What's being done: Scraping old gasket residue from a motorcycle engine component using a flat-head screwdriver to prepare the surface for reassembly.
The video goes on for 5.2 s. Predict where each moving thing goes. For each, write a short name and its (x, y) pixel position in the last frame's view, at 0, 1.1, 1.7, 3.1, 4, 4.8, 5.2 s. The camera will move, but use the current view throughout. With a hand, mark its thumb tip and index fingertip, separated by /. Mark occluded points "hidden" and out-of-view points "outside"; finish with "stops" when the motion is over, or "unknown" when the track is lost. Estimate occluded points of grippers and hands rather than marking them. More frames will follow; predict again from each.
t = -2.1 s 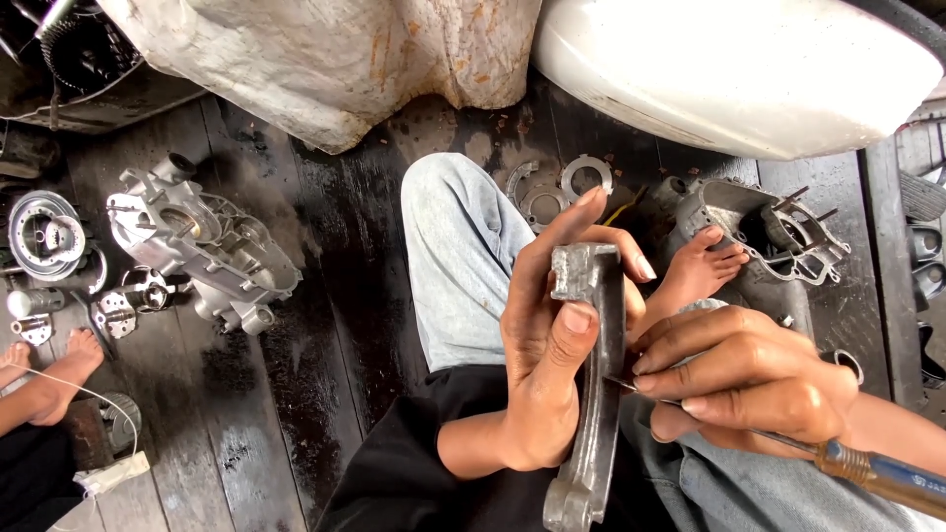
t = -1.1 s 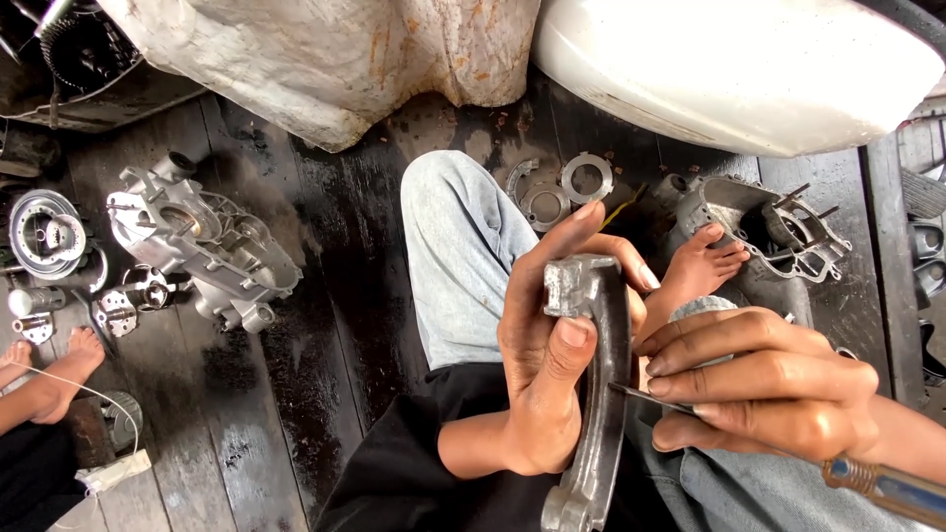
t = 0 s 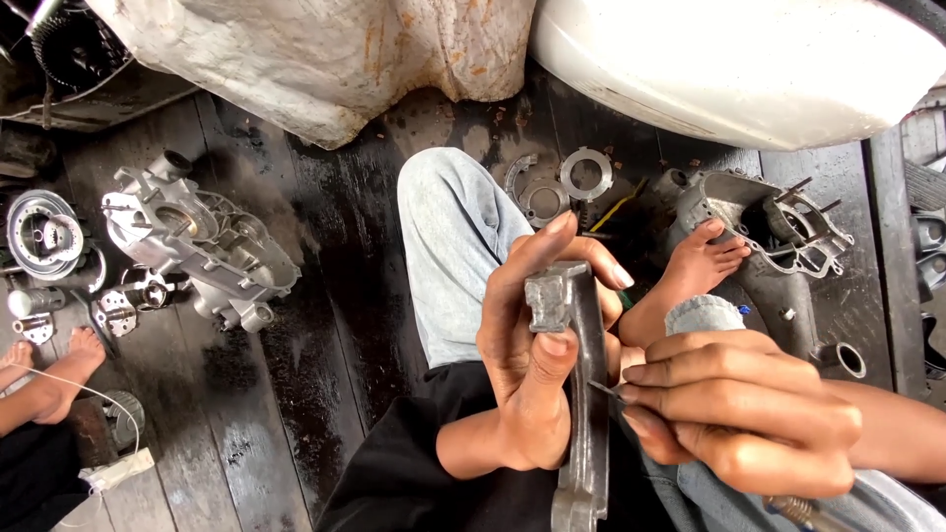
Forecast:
curved grey metal brake shoe: (590, 387) (590, 356) (580, 357) (551, 299) (561, 301) (566, 293) (501, 302)
flat-head screwdriver with blue and amber handle: (754, 485) (769, 480) (768, 437) (747, 416) (756, 419) (760, 406) (741, 372)
left hand: (558, 331)/(566, 225) (553, 313)/(557, 210) (557, 323)/(550, 227) (454, 307)/(437, 222) (466, 316)/(463, 228) (481, 318)/(487, 231) (394, 350)/(462, 273)
right hand: (623, 421)/(678, 429) (627, 443)/(696, 450) (613, 405)/(695, 420) (606, 418)/(680, 415) (605, 397)/(641, 409) (614, 388)/(644, 401) (605, 371)/(641, 382)

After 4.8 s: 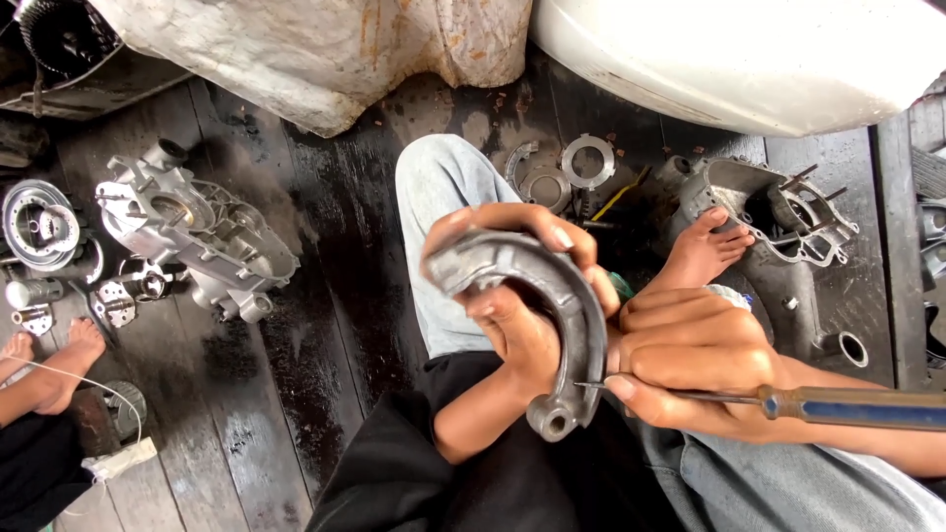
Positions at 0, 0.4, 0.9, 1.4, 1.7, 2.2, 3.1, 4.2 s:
curved grey metal brake shoe: (562, 287) (496, 296) (513, 362) (554, 264) (563, 261) (599, 380) (585, 359) (609, 320)
flat-head screwdriver with blue and amber handle: (760, 400) (741, 366) (724, 318) (838, 288) (865, 288) (824, 327) (767, 397) (802, 380)
left hand: (475, 313)/(482, 223) (387, 345)/(455, 266) (547, 423)/(503, 398) (546, 386)/(541, 376) (536, 369)/(537, 346) (617, 439)/(603, 258) (610, 348)/(599, 243) (650, 334)/(656, 328)
right hand: (612, 382)/(642, 395) (603, 364)/(639, 376) (610, 328)/(600, 329) (704, 256)/(742, 291) (725, 242)/(760, 281) (661, 308)/(723, 322) (665, 353)/(678, 320) (637, 385)/(697, 362)

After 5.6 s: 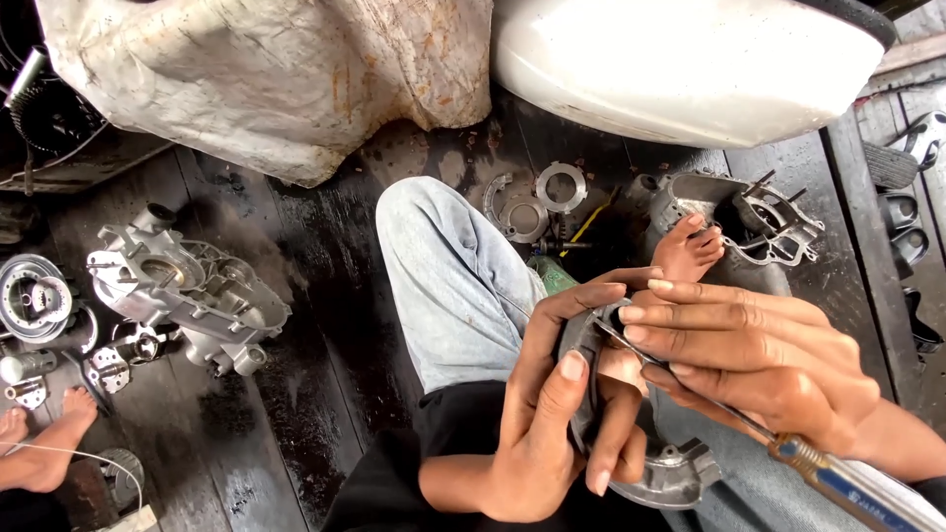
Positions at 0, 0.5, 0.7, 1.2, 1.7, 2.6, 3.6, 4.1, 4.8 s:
curved grey metal brake shoe: (587, 426) (590, 421) (569, 378) (565, 380) (561, 382) (557, 384) (555, 378) (580, 441) (577, 434)
flat-head screwdriver with blue and amber handle: (772, 439) (750, 461) (758, 449) (750, 448) (733, 469) (742, 439) (725, 464) (728, 451) (722, 443)
left hand: (573, 353)/(615, 287) (587, 361)/(613, 293) (596, 366)/(612, 309) (591, 370)/(605, 309) (591, 363)/(601, 323) (594, 370)/(598, 312) (589, 363)/(599, 304) (587, 364)/(602, 302) (586, 366)/(592, 295)
right hand: (659, 402)/(678, 374) (615, 376)/(661, 391) (632, 392)/(677, 391) (625, 394)/(675, 405) (612, 391)/(650, 409) (629, 403)/(665, 402) (603, 385)/(656, 403) (609, 391)/(657, 400) (607, 386)/(649, 394)

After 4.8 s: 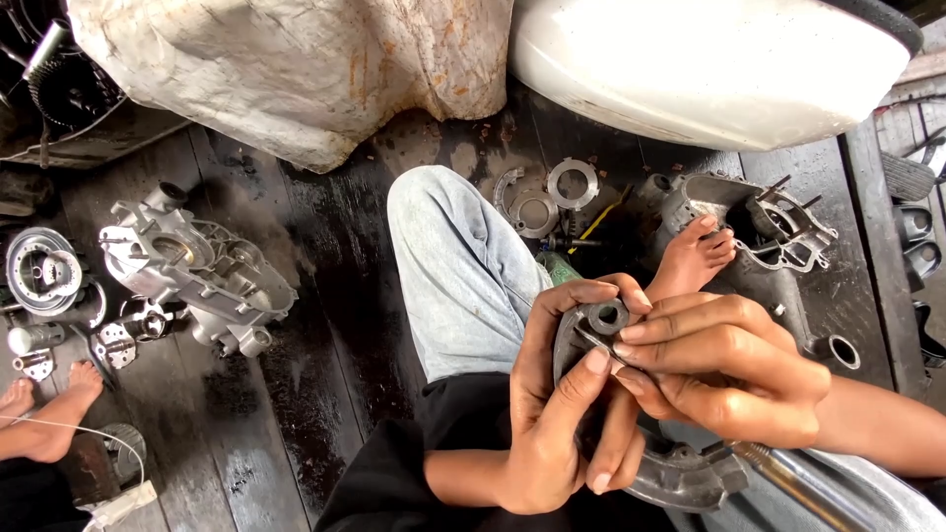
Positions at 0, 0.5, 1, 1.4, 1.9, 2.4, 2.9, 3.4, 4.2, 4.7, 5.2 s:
curved grey metal brake shoe: (588, 429) (572, 363) (573, 361) (571, 364) (569, 366) (557, 364) (560, 369) (553, 368) (554, 368) (554, 364) (565, 366)
flat-head screwdriver with blue and amber handle: (735, 443) (759, 431) (755, 442) (759, 459) (767, 453) (763, 444) (761, 450) (753, 451) (763, 442) (751, 434) (750, 468)
left hand: (600, 361)/(608, 290) (614, 358)/(608, 291) (612, 357)/(610, 285) (614, 359)/(616, 294) (597, 367)/(619, 300) (590, 359)/(610, 302) (595, 370)/(616, 308) (589, 362)/(616, 310) (587, 365)/(615, 317) (579, 369)/(612, 319) (593, 380)/(634, 332)
right hand: (619, 383)/(661, 392) (633, 361)/(686, 384) (631, 380)/(648, 370) (626, 408)/(667, 382) (633, 410)/(662, 382) (628, 407)/(663, 389) (625, 405)/(667, 394) (624, 400)/(665, 395) (626, 402)/(660, 391) (625, 406)/(657, 387) (628, 425)/(664, 404)

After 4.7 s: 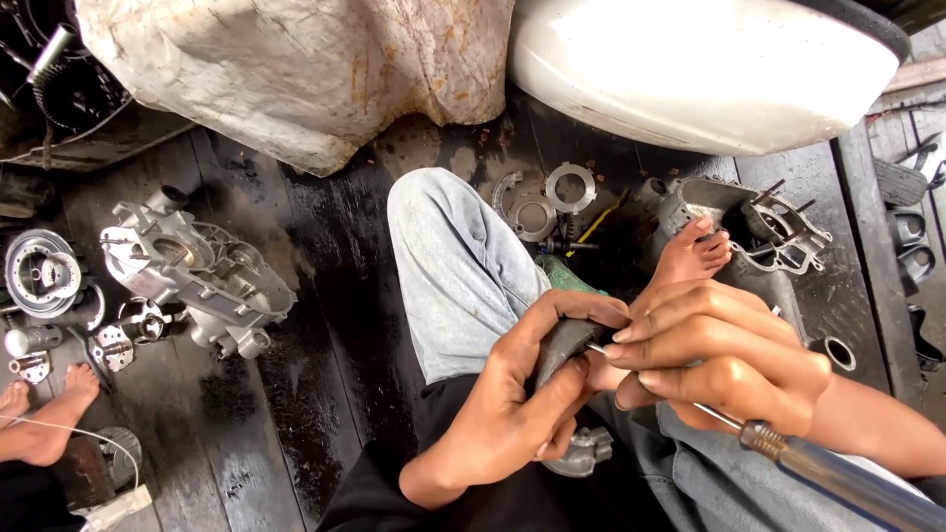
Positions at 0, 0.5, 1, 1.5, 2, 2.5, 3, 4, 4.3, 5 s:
curved grey metal brake shoe: (553, 362) (564, 364) (563, 358) (558, 353) (563, 353) (567, 364) (569, 372) (575, 378) (569, 375) (574, 388)
flat-head screwdriver with blue and amber handle: (746, 430) (745, 465) (743, 452) (730, 461) (714, 458) (775, 427) (790, 418) (788, 445) (799, 418) (811, 438)
left hand: (577, 367)/(610, 318) (591, 378)/(632, 330) (590, 364)/(625, 315) (590, 358)/(611, 304) (596, 352)/(612, 298) (597, 358)/(626, 316) (608, 365)/(627, 326) (620, 376)/(633, 330) (610, 378)/(628, 325) (615, 396)/(618, 315)
right hand: (623, 404)/(654, 385) (625, 422)/(661, 402) (616, 410)/(655, 390) (607, 411)/(658, 401) (618, 382)/(666, 397) (639, 396)/(665, 386) (660, 399)/(686, 387) (656, 419)/(665, 393) (679, 419)/(686, 392) (708, 429)/(712, 398)

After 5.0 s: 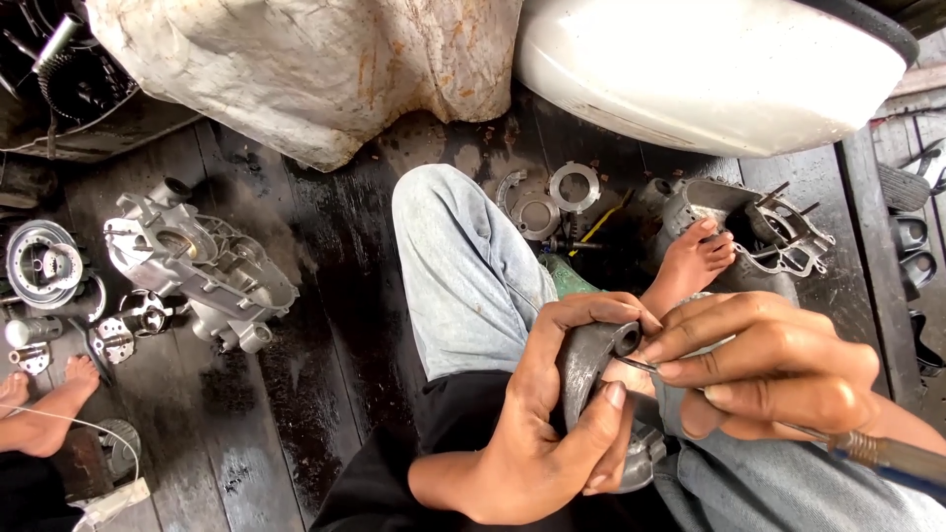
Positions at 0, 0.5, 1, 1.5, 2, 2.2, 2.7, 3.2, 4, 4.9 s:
curved grey metal brake shoe: (579, 384) (578, 378) (576, 368) (571, 360) (574, 365) (564, 360) (575, 370) (580, 369) (575, 371) (577, 376)
flat-head screwdriver with blue and amber handle: (820, 437) (790, 458) (742, 465) (739, 464) (730, 463) (738, 457) (734, 475) (734, 475) (760, 449) (791, 435)
left hand: (622, 393)/(626, 311) (622, 386)/(627, 306) (616, 375)/(617, 300) (604, 357)/(599, 289) (605, 362)/(612, 301) (596, 359)/(604, 298) (606, 374)/(619, 312) (610, 367)/(623, 311) (607, 373)/(626, 313) (603, 384)/(641, 328)
right hand: (715, 427)/(720, 396) (658, 422)/(675, 391) (627, 411)/(668, 396) (637, 411)/(658, 393) (637, 399)/(662, 391) (632, 401)/(657, 388) (636, 410)/(666, 404) (628, 406)/(667, 402) (635, 390)/(668, 384) (659, 430)/(684, 397)

